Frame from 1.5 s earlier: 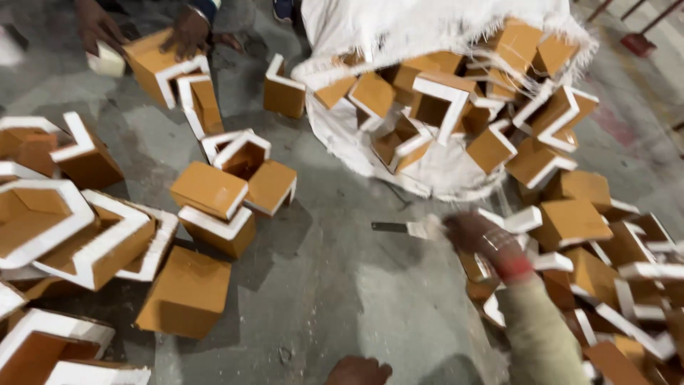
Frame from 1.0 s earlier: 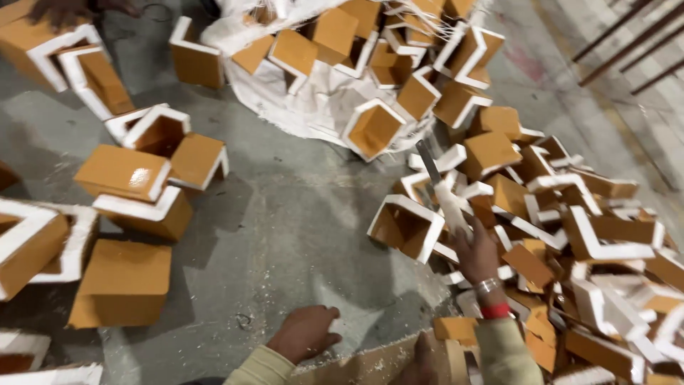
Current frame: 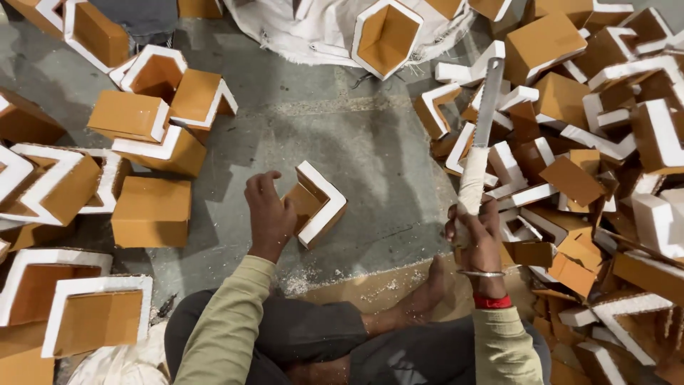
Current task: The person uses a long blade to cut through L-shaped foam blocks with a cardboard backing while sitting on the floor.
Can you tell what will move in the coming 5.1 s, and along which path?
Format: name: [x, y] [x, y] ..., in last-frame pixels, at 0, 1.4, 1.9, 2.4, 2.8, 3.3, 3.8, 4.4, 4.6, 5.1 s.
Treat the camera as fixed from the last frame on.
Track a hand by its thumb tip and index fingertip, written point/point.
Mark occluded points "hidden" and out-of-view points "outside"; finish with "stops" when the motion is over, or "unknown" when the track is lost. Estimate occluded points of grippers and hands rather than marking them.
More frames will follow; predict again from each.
long blade with white wrapped handle: [480, 144] [475, 148] [373, 192] [342, 211] stops
left hand: [290, 197]/[278, 177] [295, 183]/[286, 168] [303, 197]/[297, 174] [306, 196]/[307, 178] [305, 199]/[307, 177] [313, 192]/[308, 177] [315, 192]/[310, 181] [318, 196]/[312, 182] [315, 193]/[308, 182] [310, 187]/[310, 182]
right hand: [462, 212]/[470, 196] [455, 207]/[455, 201] [379, 232]/[392, 214] [351, 252]/[361, 236] [351, 251]/[361, 229] [348, 251]/[359, 239] stops

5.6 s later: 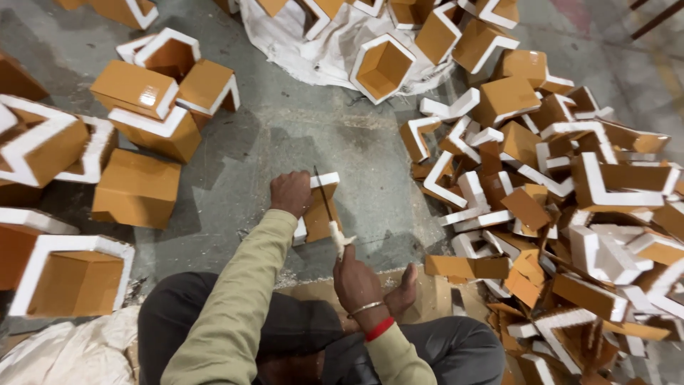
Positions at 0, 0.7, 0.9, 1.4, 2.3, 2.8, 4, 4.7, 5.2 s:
long blade with white wrapped handle: [331, 221] [323, 216] [321, 214] [316, 211] [292, 205] [293, 211] [311, 277] [313, 250] [306, 243]
cardboard-backed foam corner block: [317, 209] [313, 208] [312, 208] [309, 208] [289, 209] [289, 214] [291, 214] [276, 190] [281, 198]
left hand: [306, 188]/[306, 185] [505, 240]/[500, 232] [488, 227]/[483, 219] [312, 200]/[304, 197] [283, 202]/[282, 191] [281, 202]/[282, 192] [279, 203]/[274, 188] [288, 213]/[289, 197] [287, 217]/[285, 208]
right hand: [338, 256]/[348, 251] [487, 266]/[493, 262] [499, 268]/[506, 263] [370, 242]/[374, 235] [302, 238]/[306, 231] [301, 241]/[306, 233] [317, 318]/[329, 306] [319, 293]/[333, 276] [310, 286]/[323, 277]

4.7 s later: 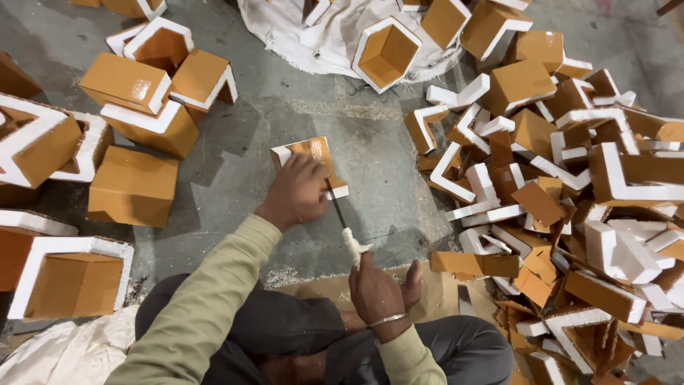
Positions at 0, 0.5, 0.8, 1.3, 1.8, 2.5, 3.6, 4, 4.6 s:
long blade with white wrapped handle: [346, 228] [339, 221] [337, 210] [334, 215] [334, 202] [331, 208] [344, 238] [330, 207] [341, 237]
cardboard-backed foam corner block: [310, 168] [311, 176] [312, 171] [311, 168] [313, 168] [313, 161] [318, 196] [316, 189] [328, 185]
left hand: [322, 190]/[323, 174] [318, 196]/[315, 187] [315, 184]/[315, 181] [323, 183]/[316, 180] [326, 189]/[317, 180] [316, 183]/[314, 178] [352, 187]/[327, 172] [354, 173]/[326, 164] [351, 160]/[324, 155]
right hand: [354, 270]/[367, 253] [345, 264]/[357, 255] [342, 251]/[354, 240] [340, 255]/[350, 246] [341, 238]/[350, 230] [336, 244]/[345, 238] [353, 277]/[364, 267] [339, 239]/[342, 223] [354, 276]/[361, 273]

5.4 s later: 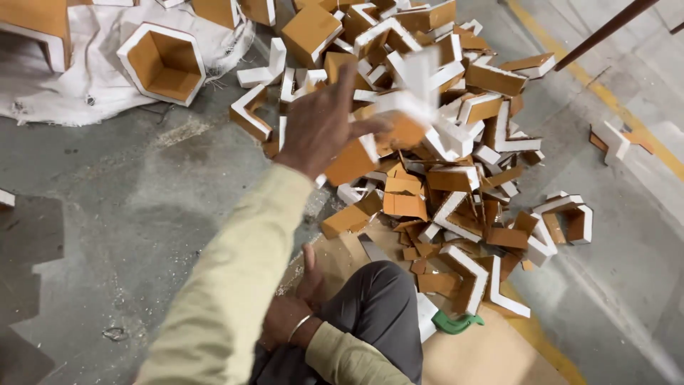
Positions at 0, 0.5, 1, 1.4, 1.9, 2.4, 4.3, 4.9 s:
long blade with white wrapped handle: [237, 272] [250, 275] [243, 262] [238, 270] [230, 233] [222, 187] [223, 220] [173, 211]
cardboard-backed foam corner block: [351, 163] [157, 253] outside outside outside outside outside hidden
left hand: [387, 132]/[351, 71] [165, 216]/[127, 222] outside outside [182, 260]/[175, 258] [259, 248]/[255, 233] outside [329, 123]/[337, 70]
right hand: [265, 340]/[253, 315] [277, 314]/[283, 297] [273, 281]/[278, 266] [266, 294]/[269, 273] [273, 289]/[274, 265] [255, 205]/[247, 214] [243, 238]/[241, 218] [200, 236]/[204, 217]

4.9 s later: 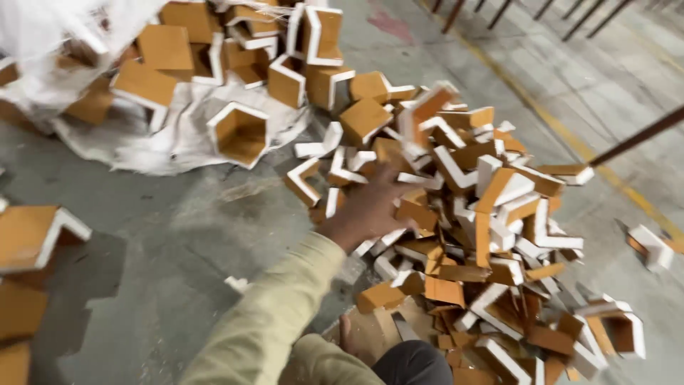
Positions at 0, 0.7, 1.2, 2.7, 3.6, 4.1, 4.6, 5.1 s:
long blade with white wrapped handle: [237, 284] [249, 164] [269, 233] [276, 267] [235, 307] [230, 306] [240, 313] [240, 311]
cardboard-backed foam corner block: [239, 135] [239, 135] [237, 167] [199, 322] [211, 311] stops
left hand: [417, 226]/[429, 180] [232, 298]/[225, 289] [216, 291]/[206, 277] [202, 307]/[187, 297] [208, 302]/[185, 284] [200, 296]/[196, 288] stops
right hand: [257, 314]/[263, 294] [257, 195]/[262, 180] [287, 260]/[292, 245] [293, 312]/[291, 296] [254, 343]/[263, 320] [249, 343]/[259, 321] [262, 348]/[273, 336] [258, 342]/[268, 328]

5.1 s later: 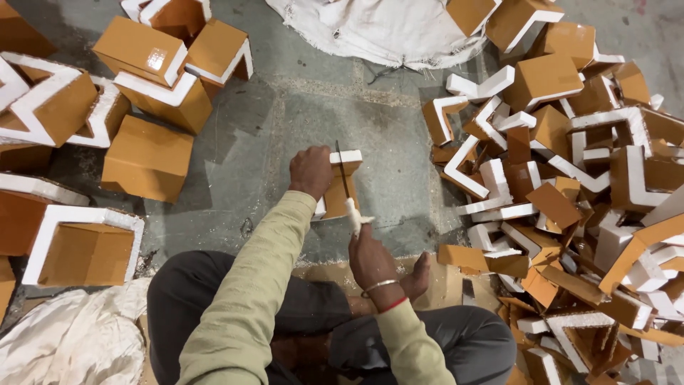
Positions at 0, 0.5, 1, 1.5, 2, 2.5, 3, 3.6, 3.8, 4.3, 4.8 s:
long blade with white wrapped handle: [349, 199] [349, 204] [345, 189] [342, 187] [338, 185] [346, 219] [347, 213] [360, 252] [365, 243] [361, 211] [357, 215]
cardboard-backed foam corner block: [338, 185] [341, 189] [339, 184] [341, 185] [339, 181] [340, 184] [339, 179] [337, 194] [340, 188] [335, 171] [331, 162]
left hand: [324, 163]/[326, 159] [327, 165]/[329, 163] [329, 163]/[329, 161] [329, 172]/[332, 163] [326, 165]/[327, 158] [325, 166]/[326, 157] [331, 163]/[324, 151] [328, 180]/[320, 168] [344, 152]/[326, 162] [337, 194]/[338, 179] [332, 176]/[333, 176]
right hand: [352, 232]/[362, 226] [354, 234]/[364, 226] [350, 223]/[357, 219] [346, 218]/[351, 213] [345, 211]/[350, 209] [348, 250]/[358, 246] [349, 248]/[359, 246] [367, 292]/[378, 283] [370, 289]/[381, 282] [365, 251]/[376, 245] [360, 255]/[375, 241]

